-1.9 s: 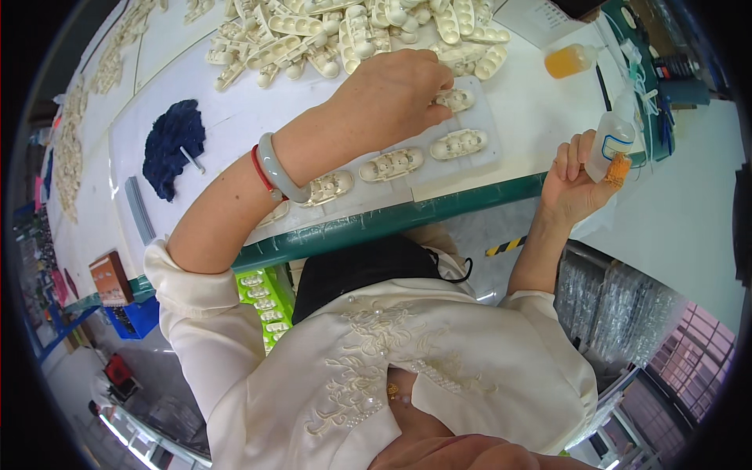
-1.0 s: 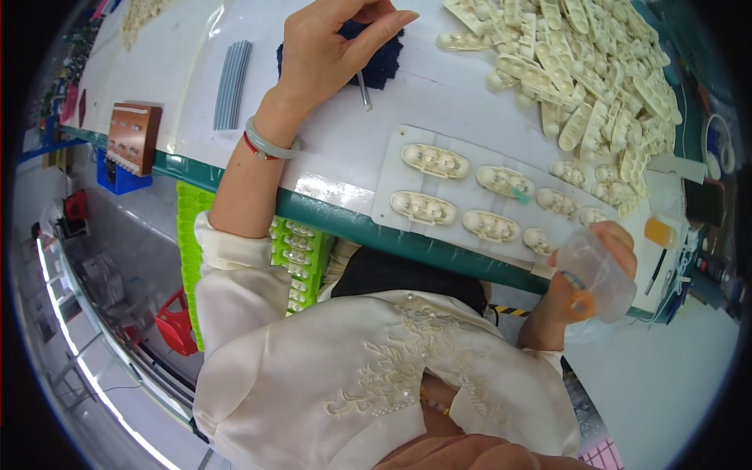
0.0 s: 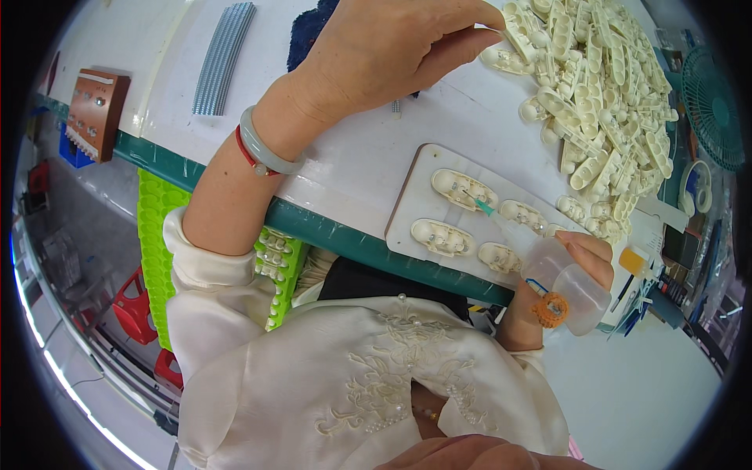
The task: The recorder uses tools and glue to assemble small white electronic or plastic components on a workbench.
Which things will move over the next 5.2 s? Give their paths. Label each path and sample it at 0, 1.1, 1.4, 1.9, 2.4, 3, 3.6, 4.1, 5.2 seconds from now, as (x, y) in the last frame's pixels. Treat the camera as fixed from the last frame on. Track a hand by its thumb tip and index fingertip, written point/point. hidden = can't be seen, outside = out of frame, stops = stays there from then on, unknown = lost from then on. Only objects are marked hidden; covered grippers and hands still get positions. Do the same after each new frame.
clear glue bottle with green needle tip: (565, 286) (574, 296) (586, 313) (592, 318) (582, 313) (586, 316) (592, 324) (595, 324) (533, 336)
left hand: (493, 35)/(498, 18) (496, 40)/(497, 24) (456, 32)/(466, 17) (443, 22)/(453, 8) (431, 11)/outside (428, 4)/(416, 12) (420, 5)/(389, 23) outside/(379, 18) (459, 1)/(424, 18)
right hand: (537, 260)/(571, 243) (562, 298)/(579, 262) (581, 310)/(594, 283) (582, 309)/(597, 288) (573, 297)/(592, 286) (582, 300)/(593, 293) (584, 315)/(595, 297) (596, 324)/(605, 305) (515, 363)/(542, 320)

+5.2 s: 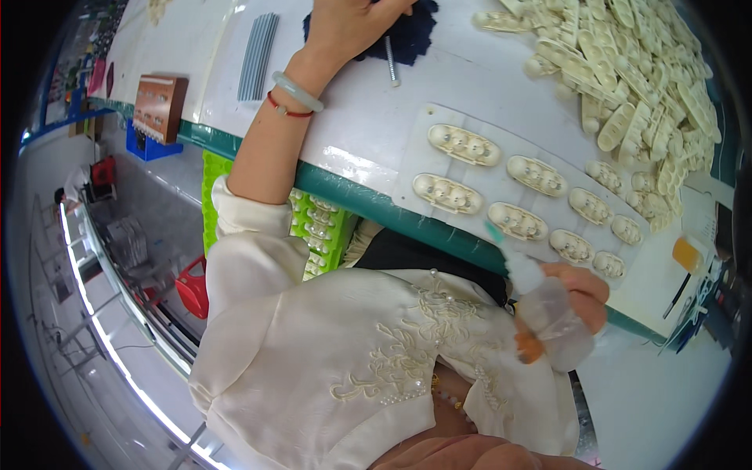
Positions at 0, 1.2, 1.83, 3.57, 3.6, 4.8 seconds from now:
clear glue bottle with green needle tip: (552, 320) (546, 312) (578, 320) (632, 333) (633, 334) (643, 346)
right hand: (529, 351)/(564, 302) (536, 294)/(569, 288) (551, 278)/(590, 294) (608, 341)/(626, 306) (606, 345)/(626, 306) (620, 358)/(638, 324)

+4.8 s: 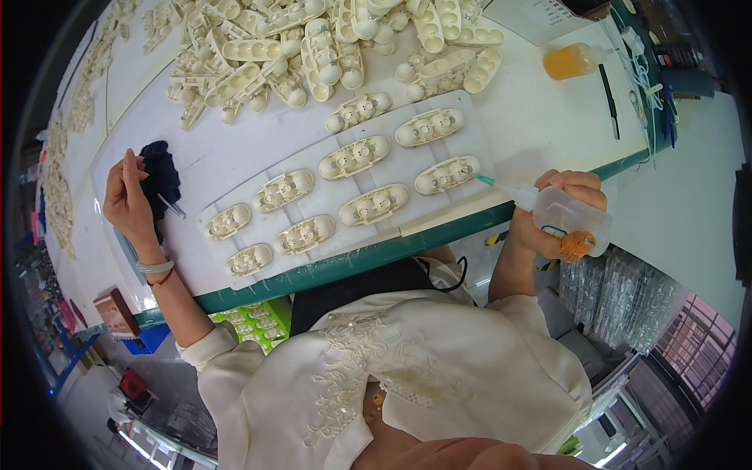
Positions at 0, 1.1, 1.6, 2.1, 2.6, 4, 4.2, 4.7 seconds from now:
clear glue bottle with green needle tip: (570, 219) (602, 74) (592, 85) stops
short silver magnet rod: (172, 206) (172, 206) (172, 206) (172, 206) (172, 206) (209, 170) (231, 236) (155, 201)
long silver magnet rod: hidden hidden hidden hidden (127, 231) (179, 222) (193, 263) (184, 273)
left hand: (130, 157)/(140, 170) (106, 245)/(103, 240) (157, 263)/(152, 268) (155, 261)/(158, 267) (128, 241)/(142, 245) (181, 237)/(181, 217) (193, 276)/(196, 256) (201, 293)/(209, 274)
right hand: (568, 245)/(572, 183) (591, 65)/(610, 54) (594, 87)/(616, 71) (604, 124)/(609, 67) (178, 270)/(144, 252) (218, 197)/(207, 187) (238, 249)/(224, 234) (151, 241)/(151, 244)

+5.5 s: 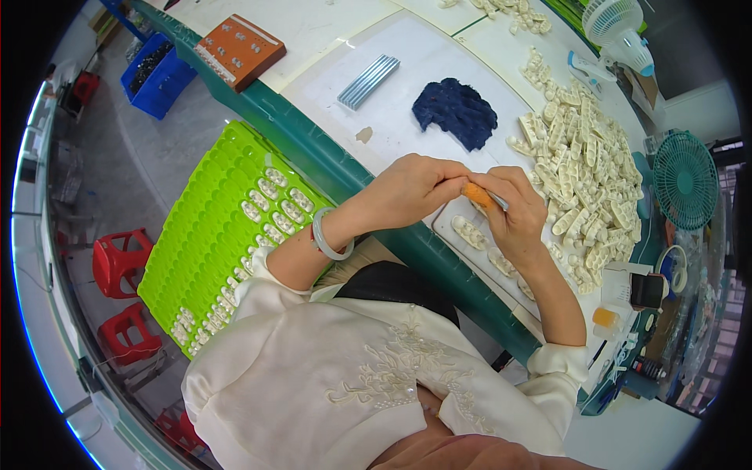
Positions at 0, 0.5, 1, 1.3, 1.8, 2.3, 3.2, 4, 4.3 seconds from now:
short silver magnet rod: (496, 200) (514, 180) (495, 144) (485, 126) (469, 100) stops
long silver magnet rod: (481, 186) (481, 181) (378, 187) (407, 170) (475, 285) (549, 258) (580, 263) (576, 278) hidden
left hand: (465, 185)/(465, 188) (470, 189)/(478, 188) (428, 129)/(439, 136) (427, 142)/(441, 134) (498, 276)/(512, 247) (545, 302)/(546, 296) (576, 280)/(572, 276) (571, 283)/(577, 278) (589, 265)/(590, 259)
right hand: (472, 192)/(476, 176) (489, 187)/(488, 177) (488, 120)/(487, 110) (469, 102)/(468, 98) (519, 288)/(512, 276) (570, 317)/(575, 304) (557, 295)/(559, 283) (571, 286)/(567, 283) (573, 284)/(571, 283)

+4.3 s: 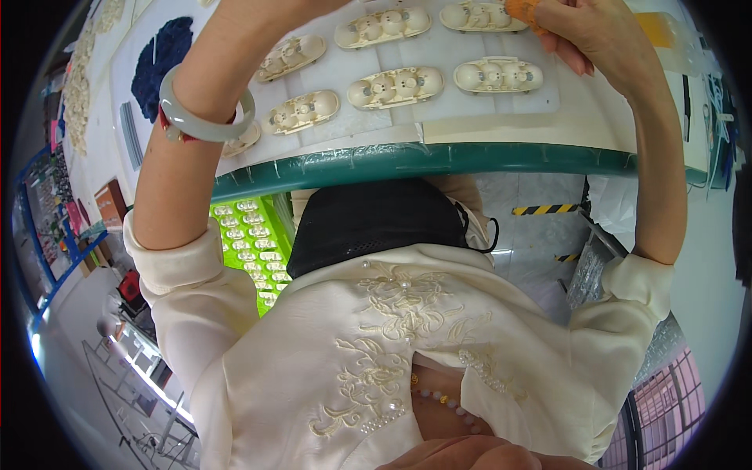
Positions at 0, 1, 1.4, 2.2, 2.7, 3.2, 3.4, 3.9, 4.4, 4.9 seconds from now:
long silver magnet rod: hidden hidden hidden outside outside (352, 0) (348, 2) (319, 6) (252, 34) (268, 24)
left hand: outside (487, 9)/outside outside (393, 2)/outside (400, 10)/outside (358, 4)/outside (359, 12)/(352, 7) (336, 7)/outside (286, 36)/(275, 33) (291, 27)/(284, 26)
right hand: (515, 3)/(512, 4) (511, 1)/(499, 6) outside/(490, 3) (489, 3)/(485, 5) (418, 13)/(414, 19) (414, 1)/(425, 20) outside/(423, 14) (387, 5)/(397, 18) (397, 9)/(401, 17) (417, 4)/(404, 10)

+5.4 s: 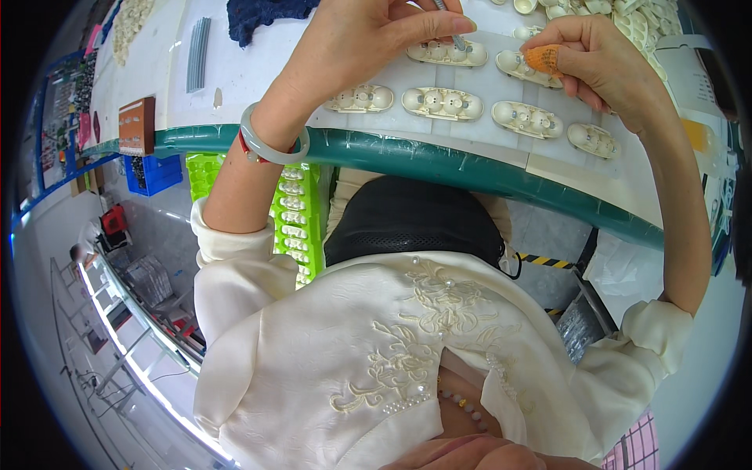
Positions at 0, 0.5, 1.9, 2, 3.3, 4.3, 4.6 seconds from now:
long silver magnet rod: (444, 11) (445, 20) outside (408, 1) (263, 22) (386, 14) (430, 25)
left hand: (462, 20)/(449, 16) (464, 45)/(460, 28) (428, 30)/(421, 25) (430, 24)/(423, 21) (276, 35)/(249, 15) outside outside
right hand: (544, 54)/(530, 56) (484, 43)/(484, 49) (471, 41)/(469, 41) (469, 39)/(469, 39) (478, 50)/(478, 51) (470, 40)/(470, 40) (467, 39)/(470, 41)

